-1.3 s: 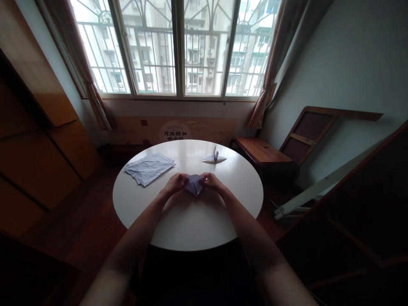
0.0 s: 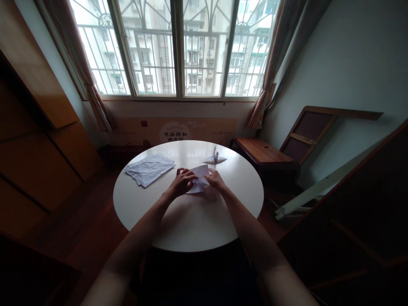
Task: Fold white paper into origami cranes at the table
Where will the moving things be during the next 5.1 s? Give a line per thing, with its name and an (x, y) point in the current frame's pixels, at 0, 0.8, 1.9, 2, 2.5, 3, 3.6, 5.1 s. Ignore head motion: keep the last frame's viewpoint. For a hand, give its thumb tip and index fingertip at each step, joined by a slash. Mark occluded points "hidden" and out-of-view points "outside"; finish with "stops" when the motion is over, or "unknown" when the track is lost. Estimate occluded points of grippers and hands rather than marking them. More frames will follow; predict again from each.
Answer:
partly folded white origami paper: (199, 179) (198, 180) (192, 176) (192, 176) (196, 175) (197, 180) (197, 180) (198, 189)
left hand: (192, 182)/(198, 180) (196, 187)/(197, 185) (187, 182)/(191, 183) (188, 183)/(192, 185) (194, 187)/(195, 184) (194, 189)/(196, 187) (197, 188)/(198, 181) (197, 193)/(198, 191)
right hand: (204, 176)/(203, 172) (205, 179)/(202, 172) (198, 183)/(199, 183) (199, 184)/(199, 181) (200, 175)/(200, 168) (200, 178)/(197, 178) stops

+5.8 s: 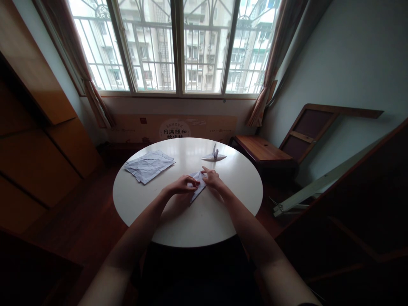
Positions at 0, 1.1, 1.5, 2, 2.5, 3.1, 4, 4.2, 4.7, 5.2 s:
partly folded white origami paper: (198, 184) (197, 180) (195, 179) (194, 178) (194, 178) (193, 178) (193, 177) (193, 178) (193, 173) (193, 171)
left hand: (197, 191)/(199, 189) (195, 186)/(197, 183) (196, 187)/(196, 181) (197, 193)/(196, 180) (197, 192)/(196, 180) (193, 184)/(195, 178) (185, 184)/(195, 176) (187, 184)/(195, 177) (188, 180)/(193, 179) (190, 170)/(192, 173)
right hand: (204, 178)/(200, 167) (204, 174)/(201, 168) (199, 177)/(195, 175) (198, 178)/(194, 175) (199, 177)/(195, 175) (198, 177)/(194, 177) (199, 177)/(194, 176) (199, 178)/(194, 177) (201, 178)/(195, 176) (194, 179)/(195, 172)

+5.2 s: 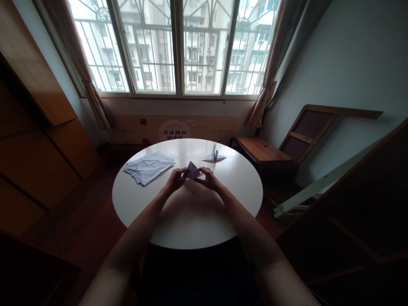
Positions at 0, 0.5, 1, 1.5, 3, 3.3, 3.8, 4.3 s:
partly folded white origami paper: (193, 172) (199, 167) (202, 181) (199, 183) (196, 175) stops
left hand: (190, 171)/(192, 174) (194, 173)/(191, 163) (194, 180)/(194, 175) (197, 188)/(197, 185) (189, 183)/(192, 183) stops
right hand: (194, 180)/(195, 173) (204, 164)/(203, 166) (204, 172)/(206, 166) (201, 178)/(199, 176) (202, 179)/(197, 177) (198, 180)/(195, 179) stops

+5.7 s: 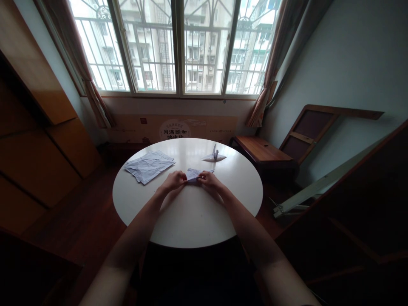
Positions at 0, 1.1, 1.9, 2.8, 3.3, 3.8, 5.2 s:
left hand: (186, 181)/(186, 182) (192, 184)/(196, 180) (190, 183)/(194, 183) (192, 183)/(195, 178) (194, 187)/(195, 181) (194, 187)/(193, 182) (195, 187)/(196, 179)
right hand: (198, 180)/(197, 180) (202, 176)/(207, 177) (199, 180)/(193, 178) (205, 177)/(199, 174) (209, 176)/(202, 170) (203, 180)/(195, 175) (198, 178)/(198, 173)

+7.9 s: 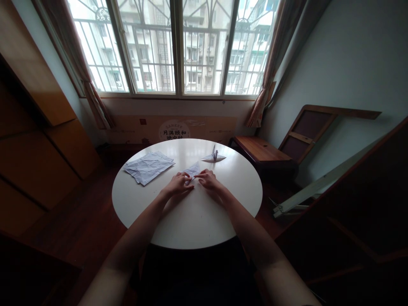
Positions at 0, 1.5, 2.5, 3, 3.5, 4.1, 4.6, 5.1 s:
partly folded white origami paper: (194, 172) (194, 172) (195, 175) (194, 177) (198, 186) (200, 187) stops
right hand: (199, 180)/(195, 176) (198, 180)/(198, 175) (196, 179)/(197, 175) (194, 180)/(198, 183) (201, 175)/(200, 173) (201, 178)/(205, 176) (202, 180)/(202, 175) (197, 181)/(195, 179)

